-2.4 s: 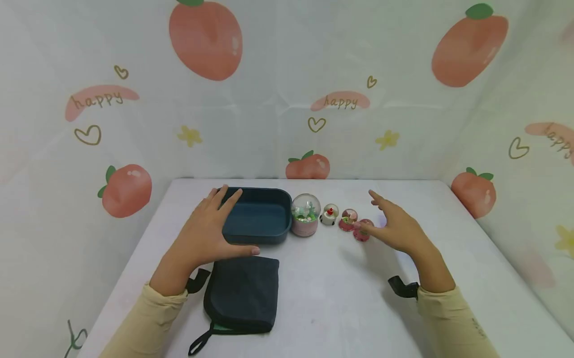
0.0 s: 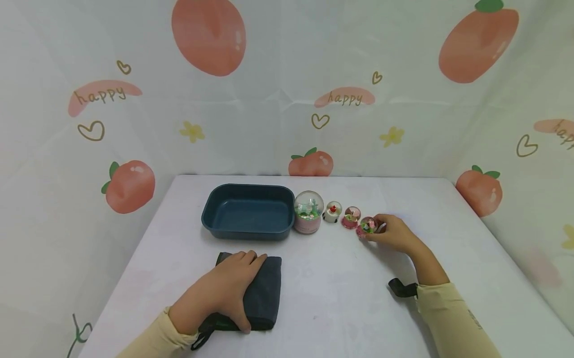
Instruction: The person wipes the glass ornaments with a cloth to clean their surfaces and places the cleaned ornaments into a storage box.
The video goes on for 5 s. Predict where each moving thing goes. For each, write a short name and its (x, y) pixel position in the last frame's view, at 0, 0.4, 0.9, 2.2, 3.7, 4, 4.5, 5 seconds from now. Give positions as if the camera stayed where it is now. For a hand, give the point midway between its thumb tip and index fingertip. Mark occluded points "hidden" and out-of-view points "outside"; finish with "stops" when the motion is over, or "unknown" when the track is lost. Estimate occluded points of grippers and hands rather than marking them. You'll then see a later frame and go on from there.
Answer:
dark gray cleaning cloth: (251, 292) (252, 292) (254, 290) (270, 274) (281, 254) stops
small snow globe with bright pink base: (366, 227) (366, 227) (368, 231) (312, 272) (293, 250) (294, 247) stops
left hand: (258, 294) (259, 294) (260, 292) (270, 268) (296, 251) (297, 242) stops
right hand: (366, 234) (366, 234) (366, 236) (316, 275) (300, 258) (301, 252) (301, 241) (300, 254)

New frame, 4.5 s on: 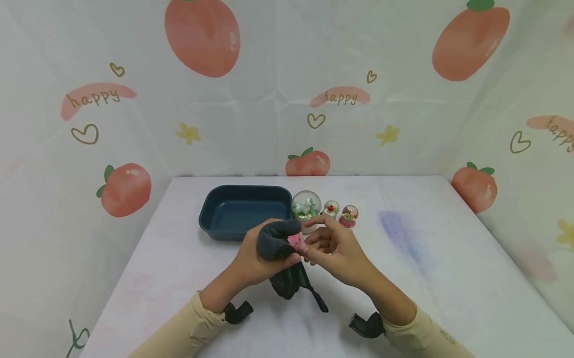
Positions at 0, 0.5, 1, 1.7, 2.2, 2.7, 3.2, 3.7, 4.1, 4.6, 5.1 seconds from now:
small snow globe with bright pink base: (292, 242) (291, 246) (294, 248) (295, 246) (308, 247) (319, 243) (310, 237) (300, 245) (298, 245) stops
right hand: (299, 241) (299, 254) (299, 254) (300, 249) (308, 236) (313, 234) (307, 239) (301, 251) (300, 248) (300, 245) (302, 249)

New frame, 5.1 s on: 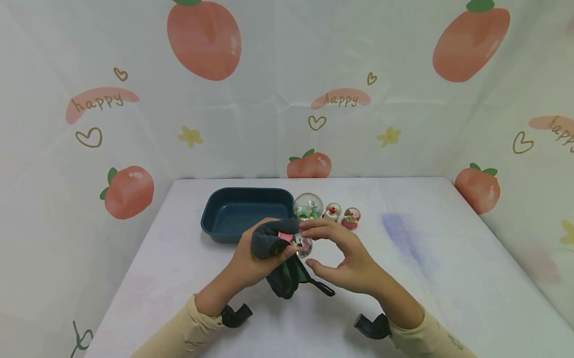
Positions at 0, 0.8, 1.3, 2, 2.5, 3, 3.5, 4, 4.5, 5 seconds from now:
dark gray cleaning cloth: (276, 254) (276, 255) (275, 255) (277, 255) (278, 259) (278, 257) (261, 239) (235, 231) stops
small snow globe with bright pink base: (297, 244) (297, 244) (295, 244) (297, 247) (298, 249) (306, 251) (306, 238) (286, 225) (269, 223) (267, 222)
left hand: (290, 241) (292, 242) (290, 243) (291, 243) (294, 248) (292, 245) (270, 229) (245, 221) stops
right hand: (303, 250) (303, 245) (300, 251) (300, 255) (304, 250) (312, 247) (315, 240) (291, 225) (266, 221) (261, 223)

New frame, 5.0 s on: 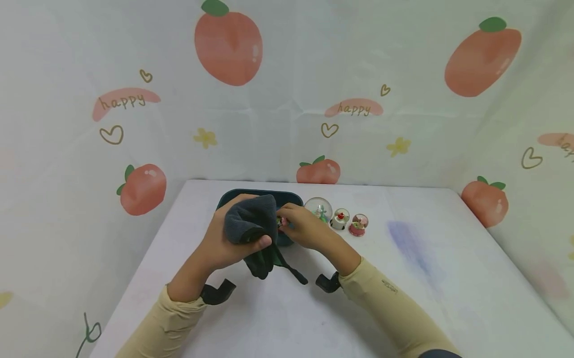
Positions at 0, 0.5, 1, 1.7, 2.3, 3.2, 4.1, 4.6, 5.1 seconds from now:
right hand: (274, 225) (275, 228) (274, 229) (277, 225) (327, 208) (363, 215) (357, 224) stops

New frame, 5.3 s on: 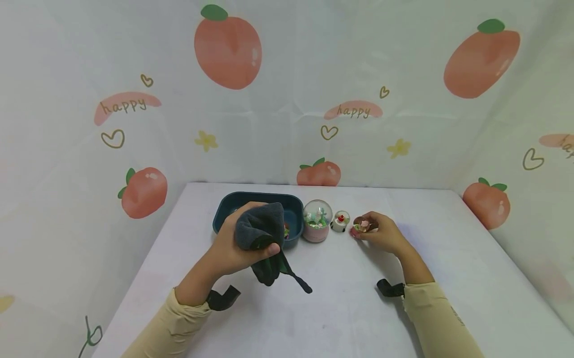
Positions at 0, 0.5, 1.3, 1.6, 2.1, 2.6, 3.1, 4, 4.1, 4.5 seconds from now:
small snow globe with bright pink base: (361, 228) (368, 214) (351, 209) (338, 215) (304, 230) (293, 235) (291, 234) stops
right hand: (358, 230) (364, 217) (355, 213) (340, 222) (309, 237) (294, 240) (290, 241) (294, 240) (294, 239) (294, 235)

